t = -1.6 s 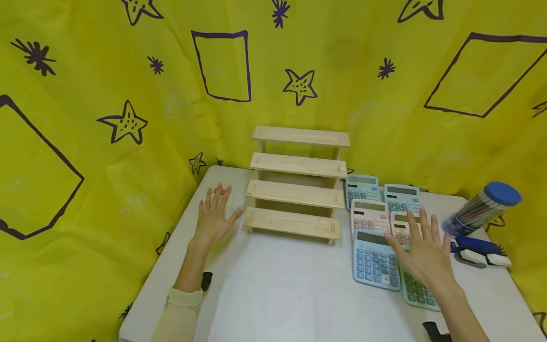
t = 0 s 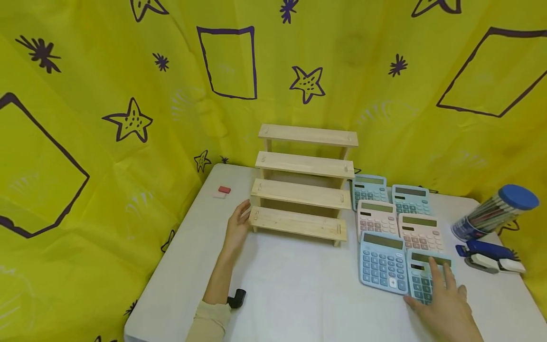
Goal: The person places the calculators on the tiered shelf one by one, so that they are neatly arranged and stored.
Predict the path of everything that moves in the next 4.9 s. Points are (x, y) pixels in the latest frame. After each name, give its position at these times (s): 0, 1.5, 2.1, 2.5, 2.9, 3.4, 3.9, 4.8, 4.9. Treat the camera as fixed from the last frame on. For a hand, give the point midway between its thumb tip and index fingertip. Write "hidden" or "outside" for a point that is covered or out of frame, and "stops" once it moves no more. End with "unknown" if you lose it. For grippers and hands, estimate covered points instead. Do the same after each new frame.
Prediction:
light teal calculator: (431, 276) (422, 237) (366, 190) (331, 159) (309, 138) (295, 130) (286, 126) stops
right hand: (422, 279) (415, 236) (359, 191) (323, 161) (303, 141) (285, 131) (279, 123) (348, 206) (358, 216)

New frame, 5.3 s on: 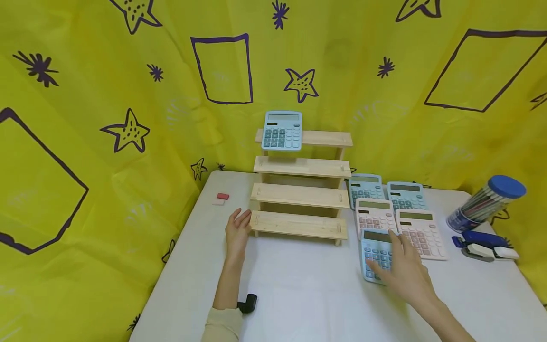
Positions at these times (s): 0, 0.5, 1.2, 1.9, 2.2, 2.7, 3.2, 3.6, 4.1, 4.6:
blue calculator: (379, 256) (382, 256) (384, 256) (383, 250) (386, 227) (378, 173) (343, 140) (328, 133) stops
right hand: (383, 246) (378, 260) (379, 260) (386, 254) (390, 232) (378, 174) (342, 141) (327, 134) (322, 132) (336, 156)

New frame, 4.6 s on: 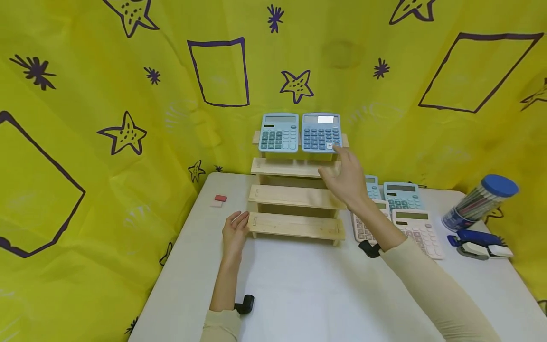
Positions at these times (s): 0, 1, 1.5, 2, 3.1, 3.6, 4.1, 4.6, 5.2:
pink calculator: (417, 234) (417, 234) (415, 232) (414, 231) (383, 205) (347, 189) (312, 182) (291, 174) (283, 167)
right hand: (332, 157) (398, 227) (414, 237) (418, 236) (387, 212) (351, 198) (316, 191) (292, 178) (275, 169)

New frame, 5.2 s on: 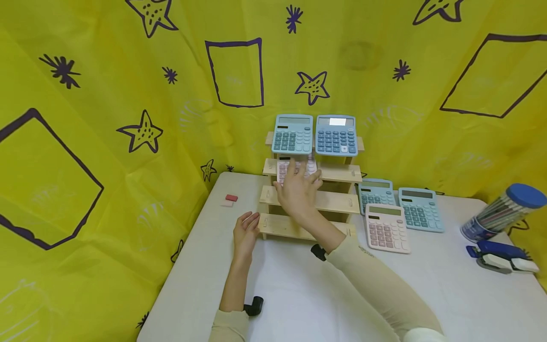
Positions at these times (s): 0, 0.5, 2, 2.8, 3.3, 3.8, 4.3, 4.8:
pink calculator: (387, 229) (387, 229) (386, 227) (388, 228) (394, 215) (375, 196) (339, 184) (334, 172)
right hand: (288, 171) (286, 175) (386, 231) (388, 232) (392, 219) (374, 203) (337, 190) (326, 171)

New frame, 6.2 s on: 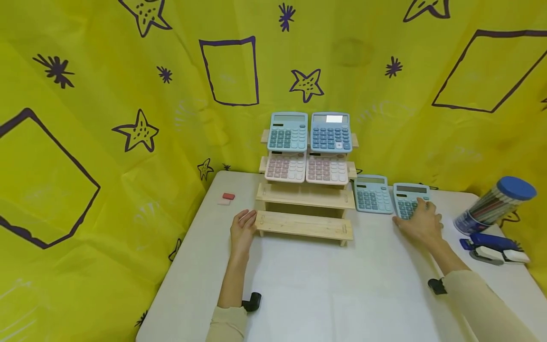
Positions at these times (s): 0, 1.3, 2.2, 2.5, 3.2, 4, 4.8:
light teal calculator: (413, 203) (397, 204) (318, 214) (302, 212) (289, 197) (284, 195) (284, 195)
right hand: (414, 209) (404, 210) (326, 222) (309, 220) (283, 200) (356, 199) (371, 198)

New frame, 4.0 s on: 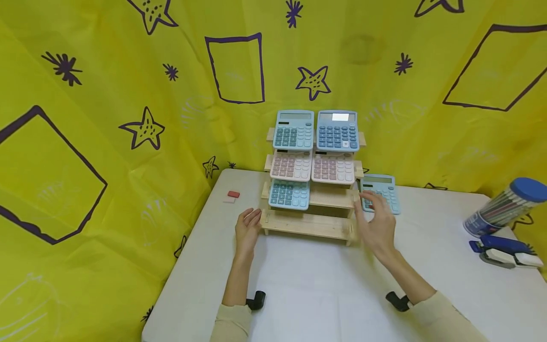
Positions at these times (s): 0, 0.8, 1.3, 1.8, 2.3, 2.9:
light teal calculator: (379, 194) (378, 192) (379, 195) (387, 195) (376, 210) (334, 208)
right hand: (363, 199) (378, 198) (384, 196) (396, 200) (387, 216) (341, 215)

